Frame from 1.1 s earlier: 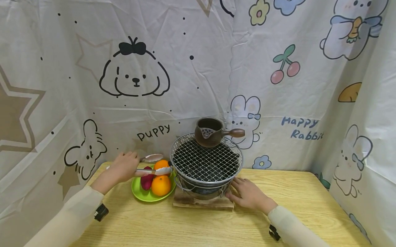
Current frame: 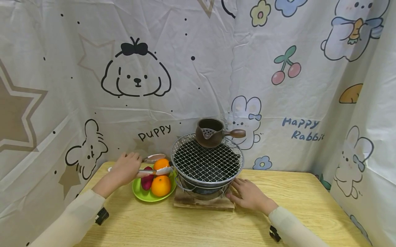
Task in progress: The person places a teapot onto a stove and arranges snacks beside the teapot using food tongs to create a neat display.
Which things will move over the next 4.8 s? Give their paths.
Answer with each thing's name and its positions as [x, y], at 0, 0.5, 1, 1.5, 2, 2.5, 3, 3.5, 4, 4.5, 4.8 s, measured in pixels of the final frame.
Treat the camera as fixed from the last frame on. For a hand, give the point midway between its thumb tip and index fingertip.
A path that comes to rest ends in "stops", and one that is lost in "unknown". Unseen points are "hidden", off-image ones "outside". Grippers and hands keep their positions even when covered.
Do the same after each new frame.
metal food tongs: [144, 165] [144, 165] [139, 163] [138, 162] [136, 161] [132, 159] [129, 156] [127, 150] [128, 141] [134, 139] [140, 138]
orange: [162, 166] [163, 165] [161, 162] [160, 161] [158, 159] [156, 156] [153, 152] [152, 145] [154, 136] [162, 134] [168, 134]
left hand: [145, 168] [145, 167] [141, 164] [139, 163] [137, 162] [135, 160] [131, 157] [129, 151] [129, 144] [136, 141] [142, 140]

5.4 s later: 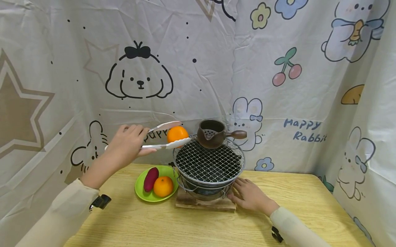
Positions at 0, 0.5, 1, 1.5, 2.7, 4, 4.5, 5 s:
metal food tongs: [150, 139] [156, 140] [159, 140] [160, 141] [163, 142] [162, 143] [159, 143] [153, 142]
orange: [178, 136] [183, 138] [185, 140] [186, 142] stops
left hand: [152, 140] [158, 141] [161, 141] [162, 142] [165, 143] [164, 144] [161, 144] [155, 142]

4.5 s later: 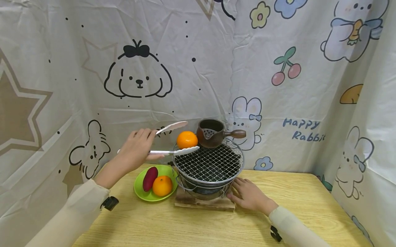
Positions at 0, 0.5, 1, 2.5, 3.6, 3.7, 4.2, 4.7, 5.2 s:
metal food tongs: [158, 142] [152, 141] [142, 143] [123, 162] [131, 174] [131, 174] [134, 178] [136, 180] [137, 181]
left hand: [160, 143] [154, 142] [145, 144] [128, 161] [136, 173] [136, 174] [139, 177] [140, 180] [142, 181]

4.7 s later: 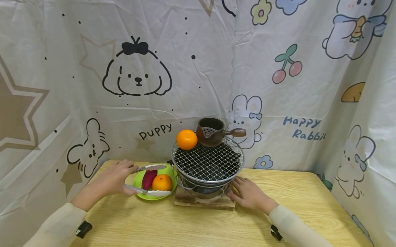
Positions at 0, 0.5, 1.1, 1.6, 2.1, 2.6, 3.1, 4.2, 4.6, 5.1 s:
metal food tongs: [135, 179] [136, 180] [137, 181] [137, 181] [137, 180] [137, 180] [135, 178] [130, 171] [128, 168] [124, 164]
orange: [162, 184] [162, 184] [162, 183] [162, 183] [162, 182] [162, 182] [161, 179] [158, 169] [156, 166] [153, 161]
left hand: [139, 179] [141, 180] [141, 182] [141, 181] [141, 181] [141, 181] [139, 178] [134, 170] [132, 167] [129, 164]

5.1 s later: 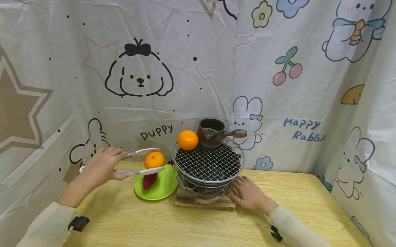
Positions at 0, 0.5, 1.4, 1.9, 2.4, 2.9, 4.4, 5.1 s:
metal food tongs: [126, 164] [122, 159] [120, 148] [126, 144] [135, 141] [144, 140] [158, 145] [160, 147]
orange: [155, 161] [153, 155] [152, 140] [160, 135] [168, 135] [178, 136] [191, 148] [192, 152]
left hand: [130, 163] [127, 159] [125, 148] [133, 142] [140, 141] [147, 142] [162, 145] [163, 148]

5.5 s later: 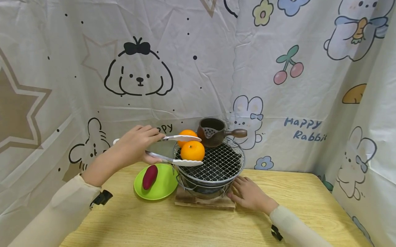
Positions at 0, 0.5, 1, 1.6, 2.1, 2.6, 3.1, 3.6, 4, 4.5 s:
metal food tongs: [160, 148] [160, 148] [161, 149] [161, 149] [162, 150] [161, 149] [159, 148] [157, 148] [154, 147] [147, 146]
left hand: [163, 148] [163, 149] [164, 150] [164, 150] [165, 150] [164, 150] [163, 148] [161, 148] [158, 148] [151, 146]

